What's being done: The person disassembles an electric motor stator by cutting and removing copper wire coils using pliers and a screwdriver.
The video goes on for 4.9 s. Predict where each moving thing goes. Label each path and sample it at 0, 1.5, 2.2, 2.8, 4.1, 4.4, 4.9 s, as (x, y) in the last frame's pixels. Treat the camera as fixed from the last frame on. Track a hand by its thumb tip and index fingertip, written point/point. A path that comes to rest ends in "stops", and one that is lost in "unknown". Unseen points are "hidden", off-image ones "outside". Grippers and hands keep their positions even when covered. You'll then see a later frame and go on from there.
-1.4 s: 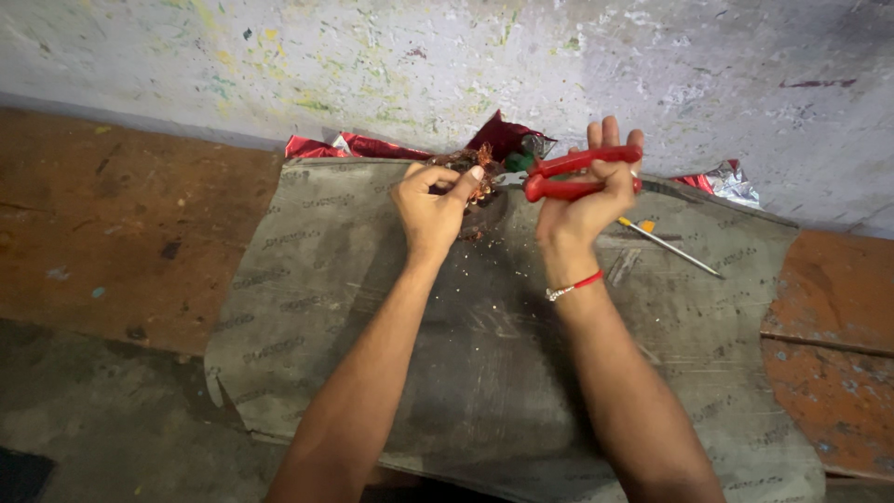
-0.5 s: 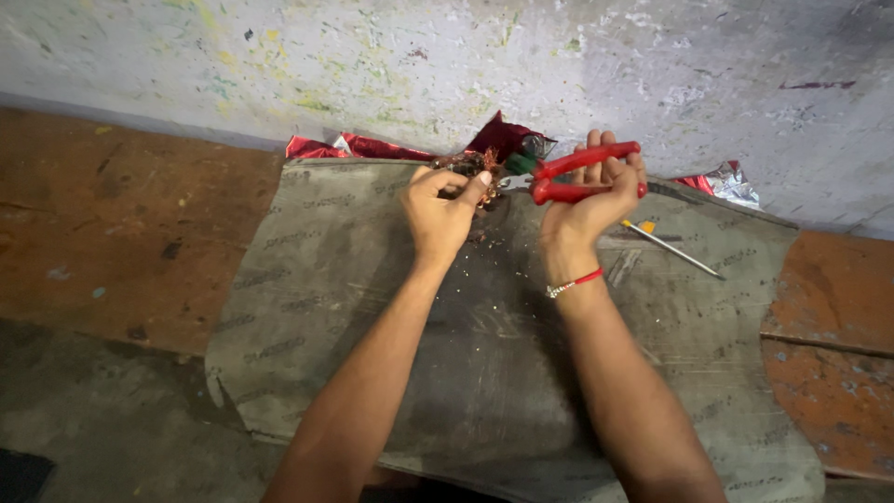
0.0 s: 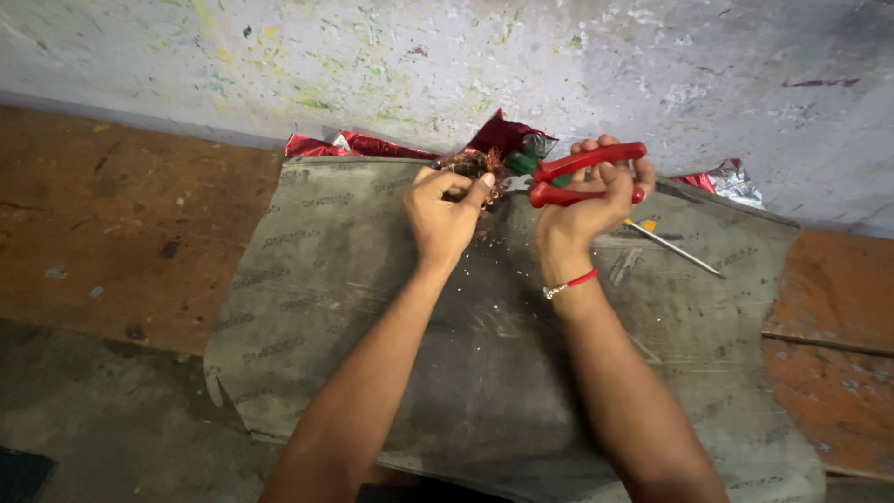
red-handled cutting pliers: (567, 179) (575, 150) (557, 160) (563, 182) stops
motor stator with copper coils: (469, 182) (448, 178) (457, 181) (464, 188) stops
left hand: (487, 178)/(474, 186) (447, 169)/(436, 177) (456, 171)/(443, 180) (467, 182)/(453, 193) (466, 175)/(452, 186) (466, 176)/(452, 187) (470, 182)/(456, 193)
right hand: (609, 168)/(636, 155) (628, 141)/(629, 113) (591, 150)/(622, 110) (605, 167)/(613, 147) (605, 167)/(609, 141) (597, 170)/(615, 138) (604, 159)/(609, 149)

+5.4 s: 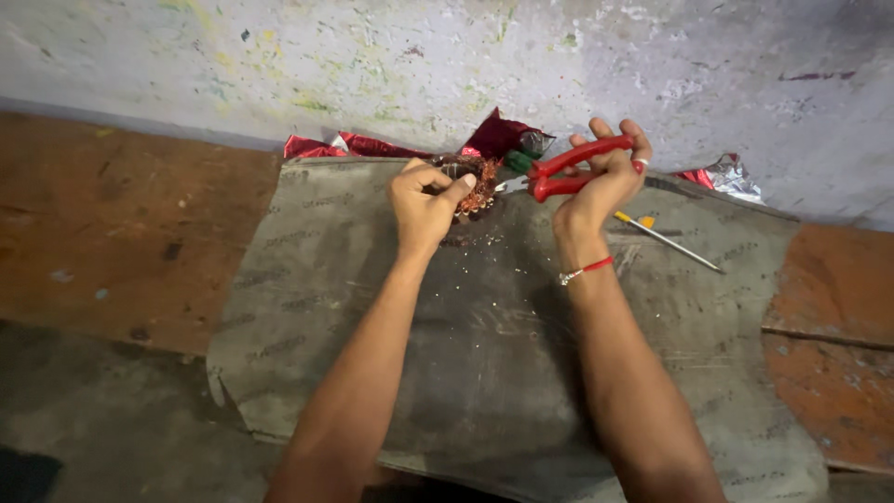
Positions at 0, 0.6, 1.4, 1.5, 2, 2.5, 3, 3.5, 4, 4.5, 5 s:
left hand: (469, 179)/(453, 188) (465, 170)/(450, 184) (469, 179)/(456, 191) (469, 178)/(456, 191) (466, 178)/(451, 189) (442, 169)/(437, 174) (466, 175)/(457, 178) (464, 173)/(455, 177) (457, 171)/(451, 176) stops
right hand: (606, 156)/(626, 128) (591, 170)/(629, 146) (597, 144)/(608, 127) (597, 139)/(604, 126) (599, 144)/(598, 128) (592, 161)/(596, 138) (620, 149)/(628, 114) (601, 153)/(604, 114) (590, 169)/(594, 144) (593, 162)/(593, 140) (590, 160)/(592, 131)

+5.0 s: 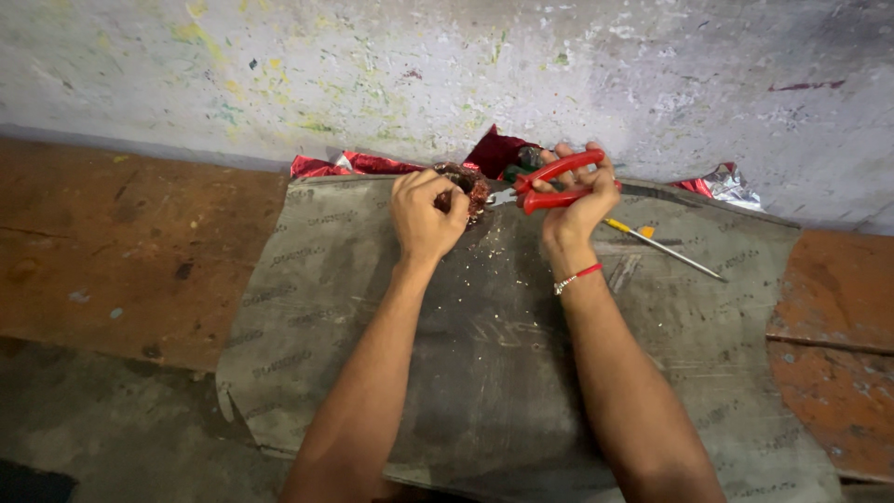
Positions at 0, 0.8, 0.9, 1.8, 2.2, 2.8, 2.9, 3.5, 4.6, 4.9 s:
right hand: (590, 173)/(591, 144) (596, 172)/(587, 164) (584, 181)/(592, 160) (599, 168)/(591, 146) (585, 177)/(600, 140) (568, 198)/(604, 165) (579, 193)/(605, 166) (575, 179)/(587, 169) (584, 194)/(609, 157) (575, 199)/(607, 166)

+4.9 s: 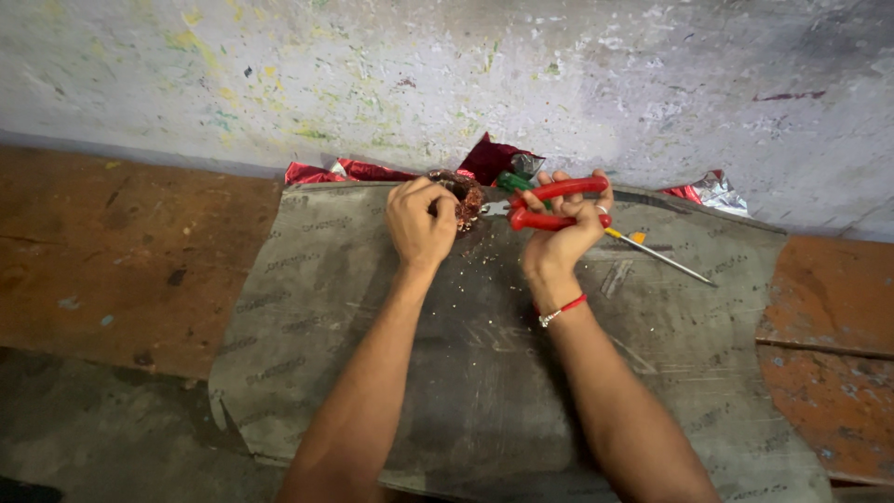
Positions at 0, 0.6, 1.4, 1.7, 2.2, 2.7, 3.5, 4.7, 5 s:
red-handled cutting pliers: (545, 207) (545, 193) (546, 194) (552, 197) (519, 255) (550, 199) stops
left hand: (442, 194)/(452, 202) (445, 200)/(453, 204) (440, 203)/(453, 197) (431, 197)/(441, 189) (427, 193)/(427, 182) (432, 193)/(439, 174) (445, 199)/(445, 195) stops
right hand: (568, 205)/(599, 173) (578, 175)/(588, 152) (578, 178)/(581, 157) (593, 188)/(593, 162) (520, 206)/(506, 207) (595, 183)/(576, 156) (576, 189)/(586, 156) (587, 180)/(599, 145) (584, 188)/(604, 152)

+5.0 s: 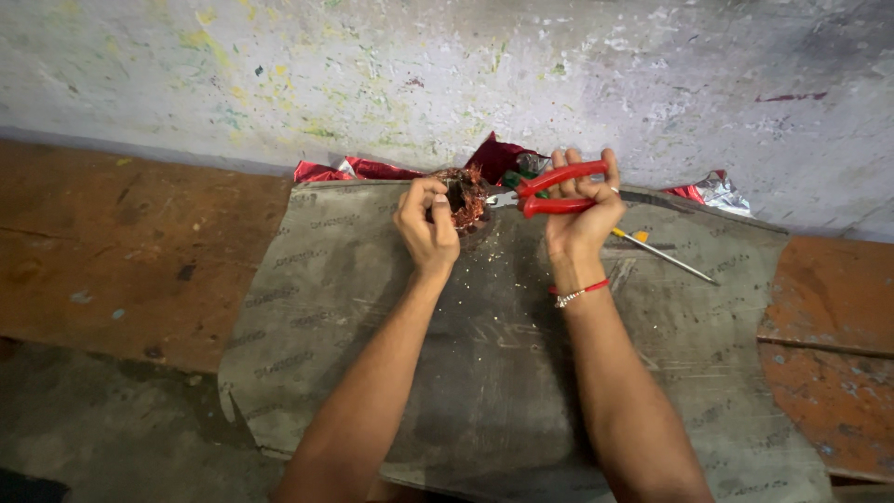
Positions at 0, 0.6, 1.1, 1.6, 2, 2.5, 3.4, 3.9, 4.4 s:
right hand: (588, 187)/(608, 152) (579, 196)/(611, 153) (600, 175)/(603, 156) (598, 159)/(589, 154) (591, 158)/(587, 148) (607, 173)/(597, 162) (589, 173)/(600, 154) (585, 190)/(600, 152) (585, 191)/(601, 158)

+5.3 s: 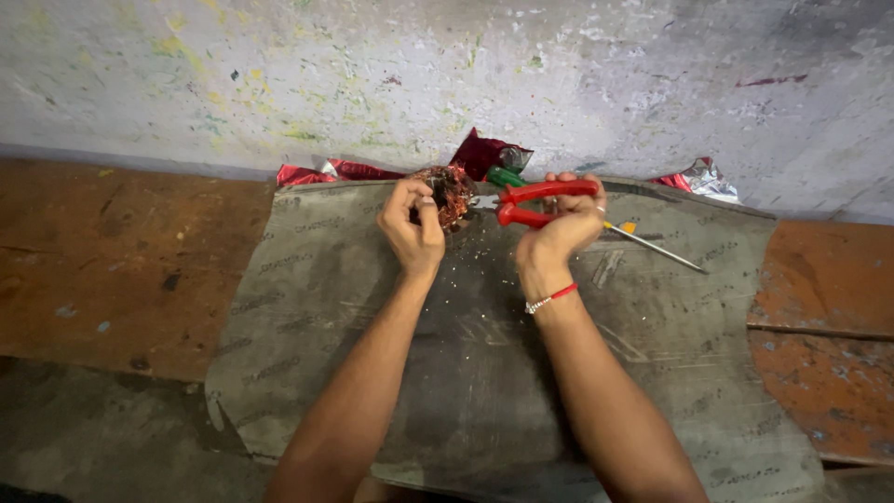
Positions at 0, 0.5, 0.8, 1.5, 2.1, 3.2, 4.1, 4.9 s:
right hand: (568, 196)/(589, 175) (606, 160)/(585, 171) (594, 163)/(583, 170) (577, 178)/(578, 143) (562, 185)/(576, 155) (579, 163)/(573, 160) (546, 202)/(556, 189) (580, 186)/(601, 151)

